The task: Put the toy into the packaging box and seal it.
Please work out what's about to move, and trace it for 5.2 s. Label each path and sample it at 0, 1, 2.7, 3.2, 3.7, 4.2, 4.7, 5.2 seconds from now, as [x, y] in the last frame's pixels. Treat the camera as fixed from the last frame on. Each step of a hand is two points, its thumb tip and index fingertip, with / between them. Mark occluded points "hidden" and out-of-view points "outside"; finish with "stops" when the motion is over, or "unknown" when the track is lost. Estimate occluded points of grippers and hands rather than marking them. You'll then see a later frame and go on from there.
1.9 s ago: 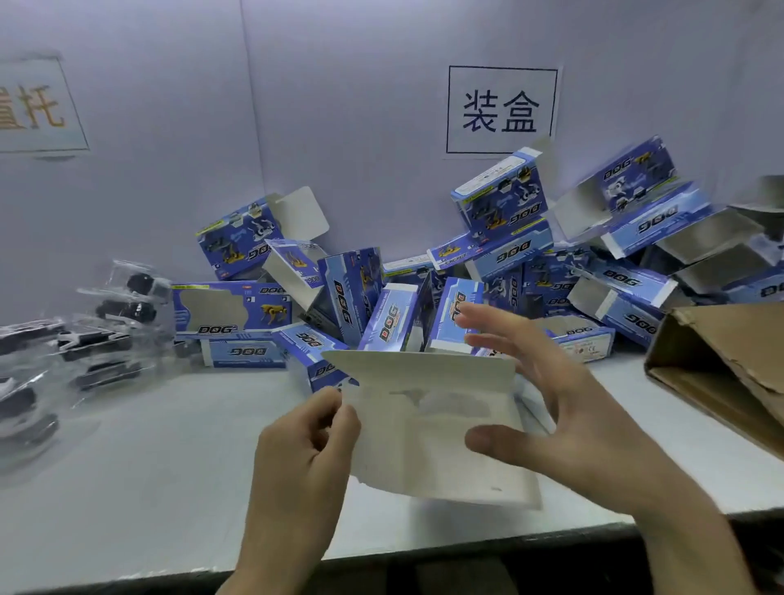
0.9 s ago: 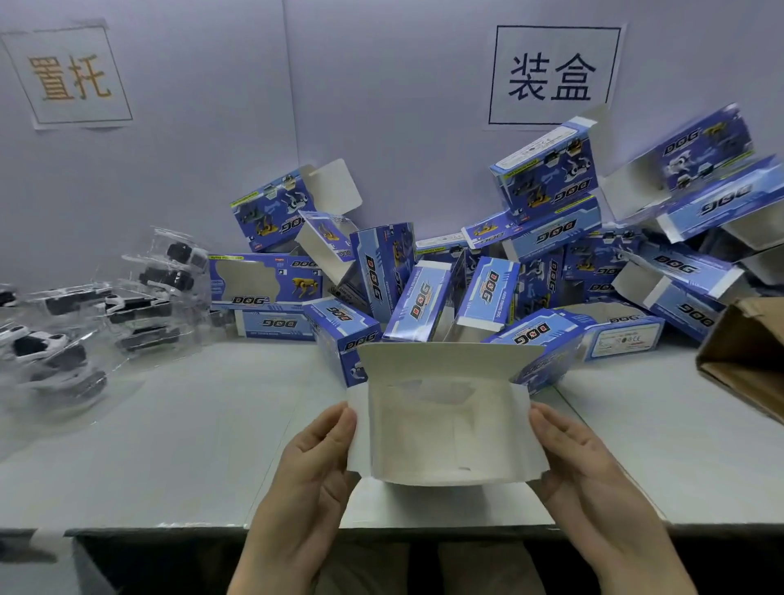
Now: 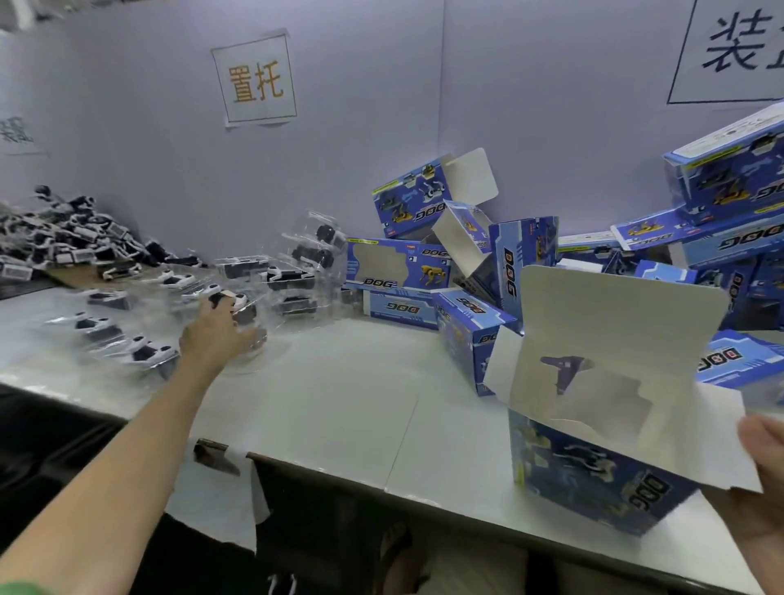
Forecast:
blue DOG packaging box: hidden hidden [456, 348] [476, 365] [494, 381] [510, 395] [592, 443] [603, 453]
toy robot dog in clear tray: hidden hidden [644, 455] [642, 437] [640, 415] [638, 387] [725, 380] [687, 385]

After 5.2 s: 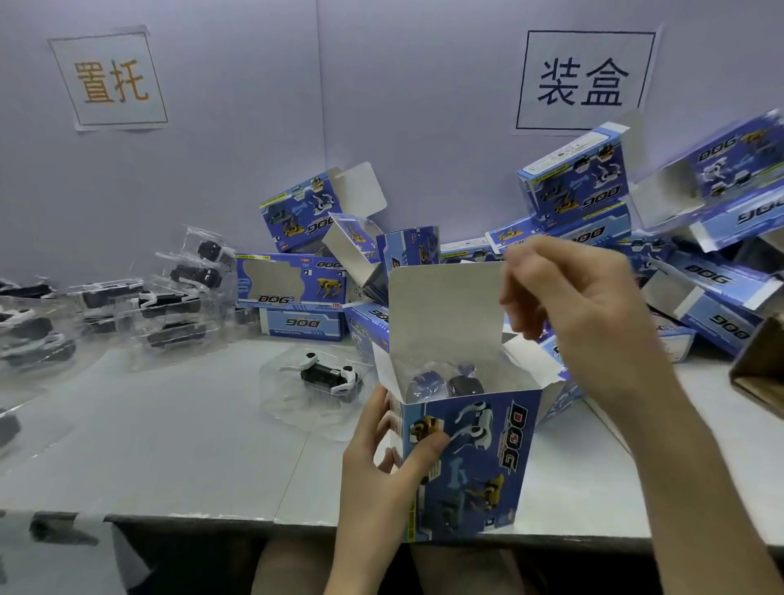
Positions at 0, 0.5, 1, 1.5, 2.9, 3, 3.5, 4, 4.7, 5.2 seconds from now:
toy robot dog in clear tray: [448, 383] [455, 380] [463, 377] hidden hidden hidden hidden hidden hidden hidden
left hand: [459, 430]/[401, 379] [427, 411]/[375, 338] [473, 392]/[468, 354] [490, 391]/[477, 395] [527, 403]/[511, 370] [526, 404]/[510, 373] [520, 385]/[513, 347] [488, 384]/[502, 364] [441, 407]/[452, 410] [439, 384]/[444, 370]
right hand: [513, 252]/[502, 306] [419, 362]/[450, 384] [532, 273]/[519, 288] [511, 342]/[499, 335] [398, 224]/[442, 267] [402, 225]/[447, 272] [393, 260]/[455, 287] [446, 346]/[413, 331] [466, 362]/[425, 360] [500, 366]/[501, 364]

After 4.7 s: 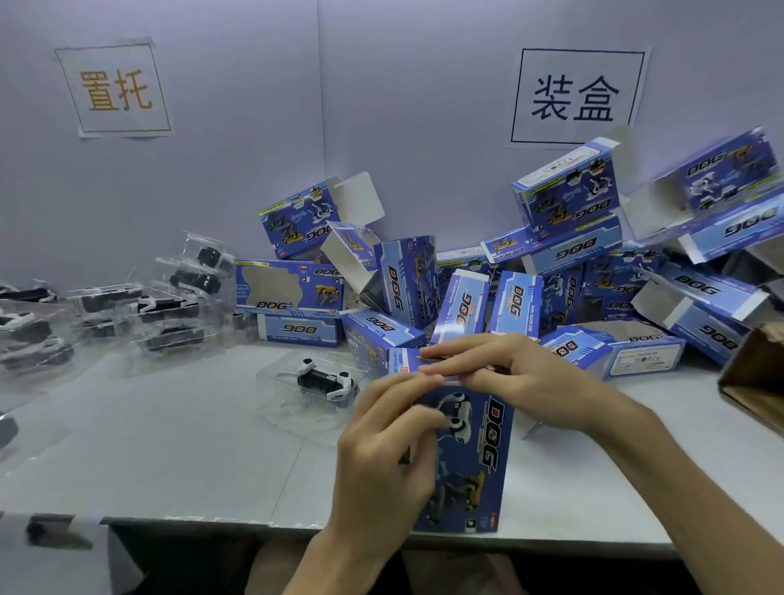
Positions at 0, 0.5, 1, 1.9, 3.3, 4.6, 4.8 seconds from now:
blue DOG packaging box: [570, 351] [570, 351] [570, 351] [570, 351] [570, 351] [570, 351] [580, 368]
left hand: [433, 413]/[443, 415] [431, 391]/[436, 377] [441, 390]/[449, 382] [435, 376]/[433, 369] [464, 513]/[482, 416] [440, 488]/[458, 459] [423, 480]/[435, 471]
right hand: [458, 370]/[418, 367] [491, 374]/[492, 371] [498, 373]/[488, 375] [490, 396]/[485, 383] [548, 393]/[471, 432] [515, 400]/[542, 364] [527, 362]/[534, 370]

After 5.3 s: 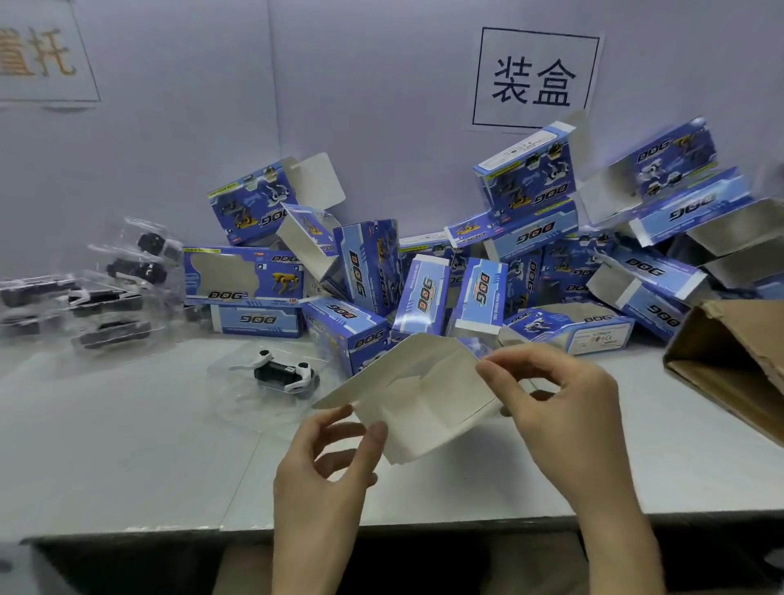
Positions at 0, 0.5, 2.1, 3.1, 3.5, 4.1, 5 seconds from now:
blue DOG packaging box: [423, 395] [452, 414] [385, 392] hidden hidden [316, 406] [333, 436]
toy robot dog in clear tray: [283, 374] [283, 374] hidden hidden hidden [487, 389] [446, 428]
left hand: [379, 425]/[357, 408] [377, 425]/[382, 408] [384, 460]/[330, 410] unknown
right hand: [480, 365]/[482, 361] [514, 391]/[513, 386] [540, 386]/[526, 377] unknown

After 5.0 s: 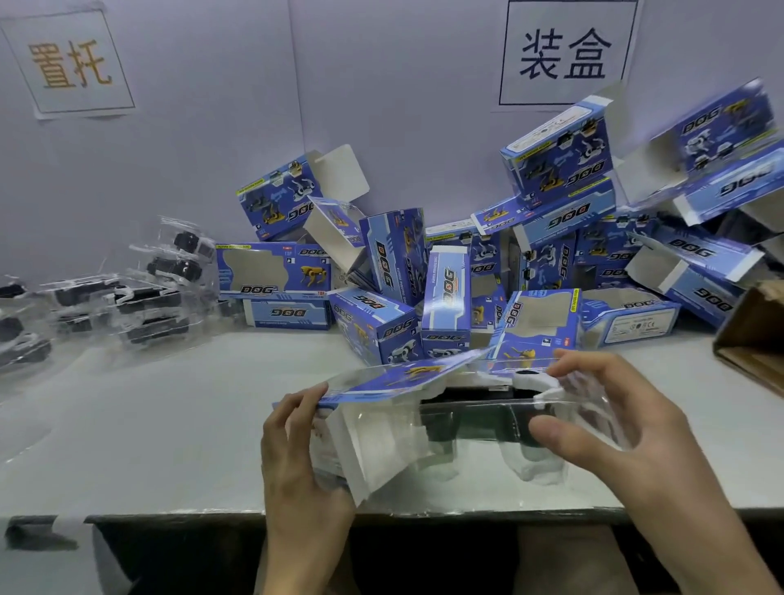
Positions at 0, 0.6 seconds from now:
blue DOG packaging box: [374, 423] [411, 409]
toy robot dog in clear tray: [490, 415] [430, 399]
left hand: [370, 466]/[327, 382] [399, 460]/[361, 374]
right hand: [540, 450]/[540, 366] [540, 377]/[530, 339]

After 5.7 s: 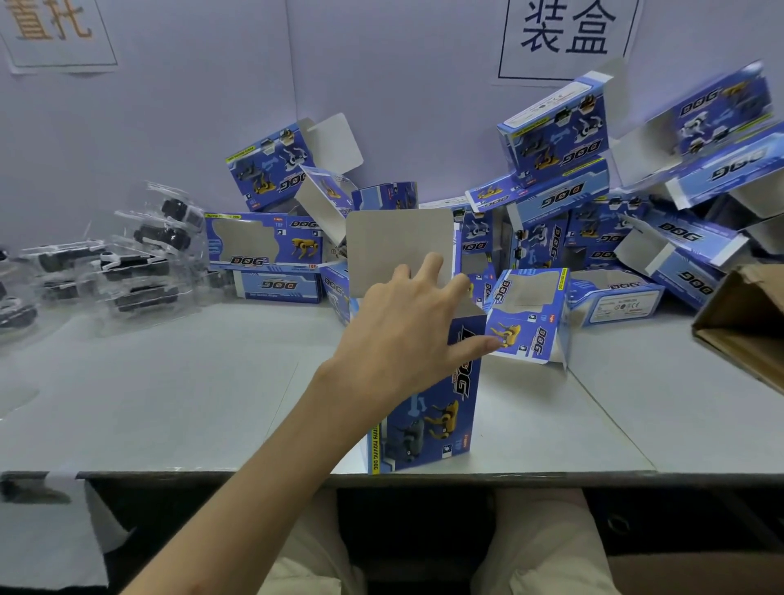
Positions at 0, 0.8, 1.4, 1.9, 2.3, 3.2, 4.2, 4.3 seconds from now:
left hand: [500, 334]/[459, 280] [466, 323]/[453, 311] [450, 337]/[454, 306] [457, 333]/[463, 308] [456, 333]/[453, 319] [450, 336]/[452, 310] [406, 361]/[417, 356] [412, 375]/[420, 372]

